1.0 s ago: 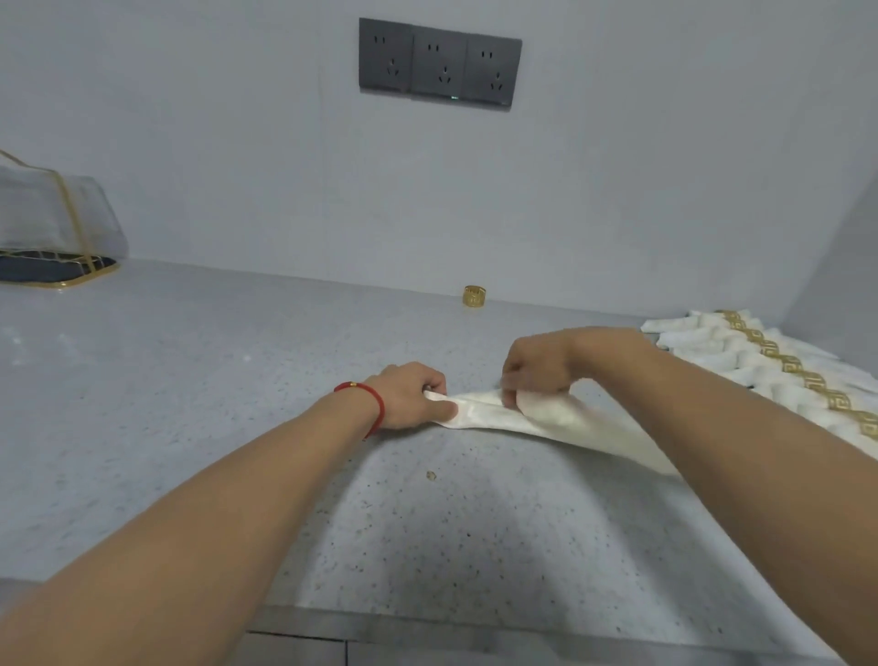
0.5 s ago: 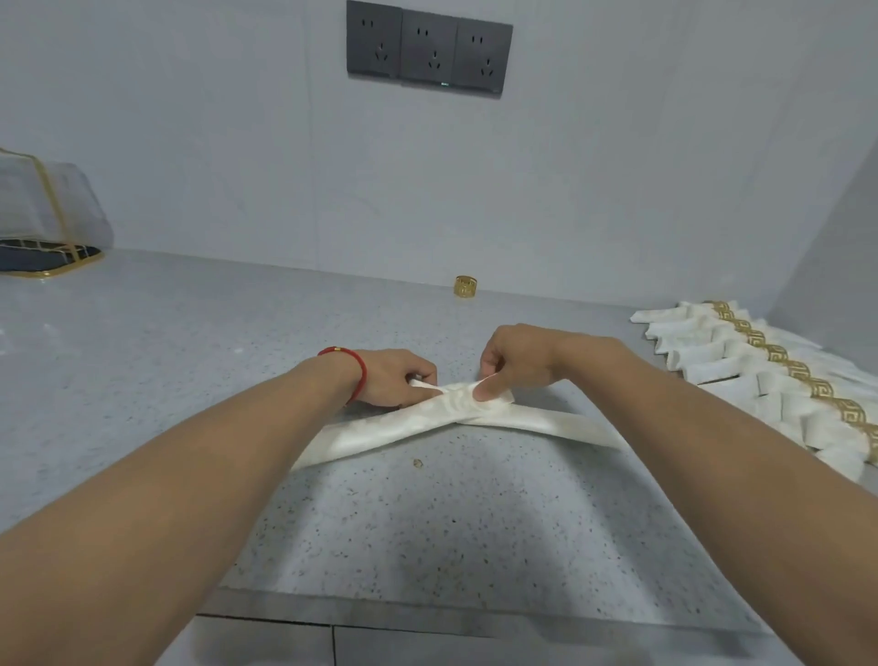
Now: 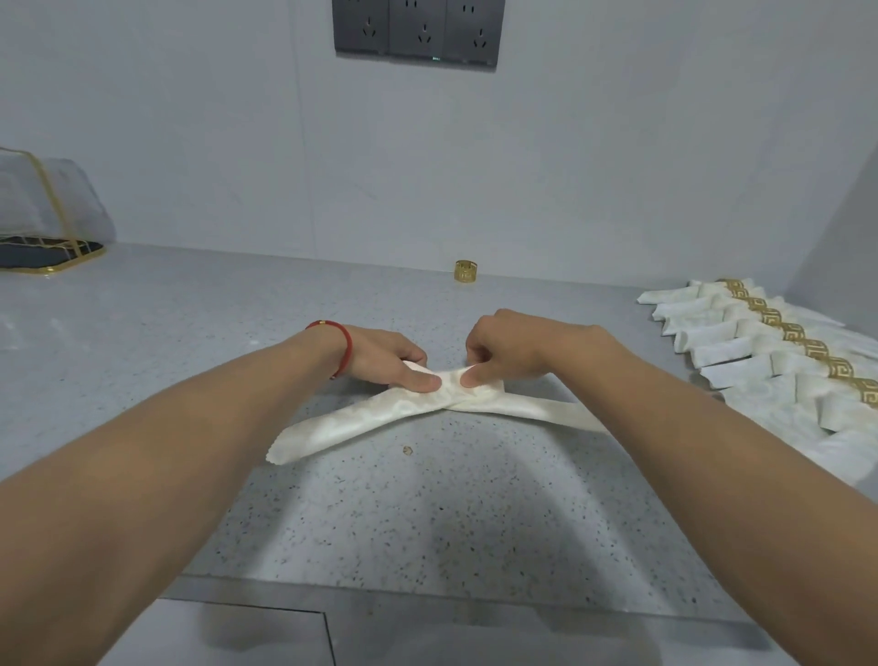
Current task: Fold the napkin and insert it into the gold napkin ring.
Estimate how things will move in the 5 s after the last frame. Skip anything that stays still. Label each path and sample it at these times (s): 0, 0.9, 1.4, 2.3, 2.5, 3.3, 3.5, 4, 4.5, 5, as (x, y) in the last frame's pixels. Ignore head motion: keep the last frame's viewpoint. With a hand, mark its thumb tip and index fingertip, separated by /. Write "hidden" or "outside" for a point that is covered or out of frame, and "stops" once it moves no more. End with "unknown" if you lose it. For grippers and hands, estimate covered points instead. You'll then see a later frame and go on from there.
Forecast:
white cloth napkin: (450, 390) (437, 385) (437, 378) (455, 374) (451, 357) (434, 315) (434, 315) (423, 315) (445, 308) (441, 308)
gold napkin ring: (465, 271) (465, 271) (465, 271) (465, 271) (465, 271) (464, 267) (474, 274) (552, 329) (520, 324) (532, 328)
left hand: (445, 379)/(417, 390) (428, 370)/(423, 380) (423, 379)/(409, 381) (438, 366)/(438, 363) (447, 363)/(430, 363) (411, 326)/(414, 313) (400, 322)/(410, 313) (398, 330)/(388, 333) (413, 330)/(406, 328) (412, 328)/(405, 325)
right hand: (464, 377)/(484, 372) (448, 375)/(455, 373) (446, 393)/(431, 345) (460, 378)/(455, 365) (464, 360)/(458, 362) (470, 276)/(467, 278) (471, 281)/(477, 285) (540, 332)/(560, 324) (516, 337)/(519, 303) (520, 350)/(532, 322)

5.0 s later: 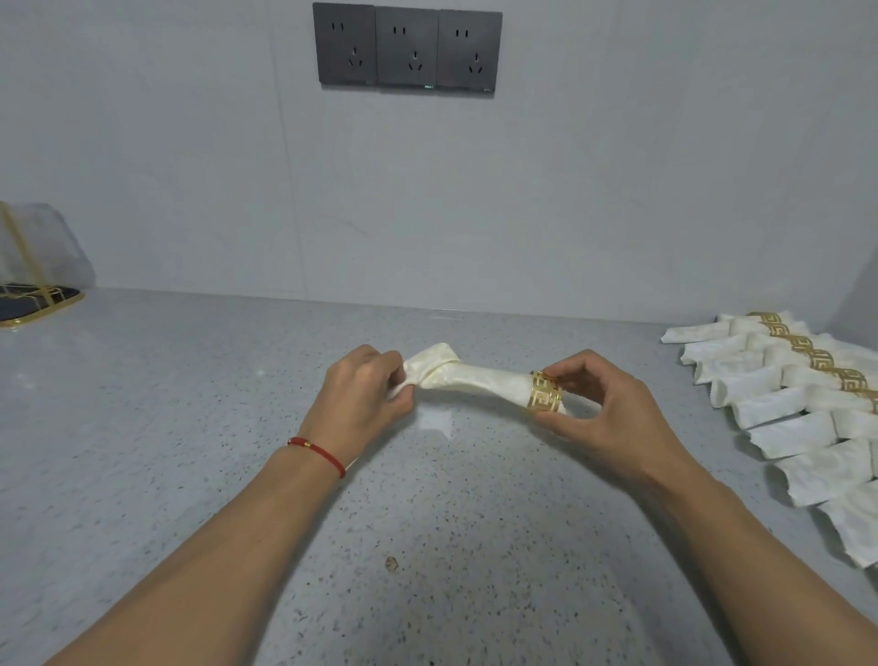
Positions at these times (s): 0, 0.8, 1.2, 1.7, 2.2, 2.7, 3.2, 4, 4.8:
white cloth napkin: (436, 368) (481, 375) (487, 371) (505, 387) (500, 388) (452, 402) (494, 399) (463, 400) (450, 443)
gold napkin ring: (545, 394) (515, 376) (525, 373) (540, 392) (538, 391) (476, 396) (469, 404) (486, 393) (479, 438)
left hand: (404, 389)/(395, 387) (447, 392)/(439, 399) (454, 383)/(447, 390) (474, 394)/(464, 411) (481, 412)/(497, 369) (507, 415)/(494, 384) (491, 432)/(482, 381) (443, 379)/(458, 365) (473, 428)/(466, 415)
right hand: (531, 420)/(545, 386) (516, 374)/(532, 376) (537, 369)/(534, 367) (535, 394)/(528, 397) (526, 393)/(529, 399) (494, 393)/(495, 396) (506, 400)/(506, 402) (542, 367)/(519, 388) (519, 393)/(517, 408)

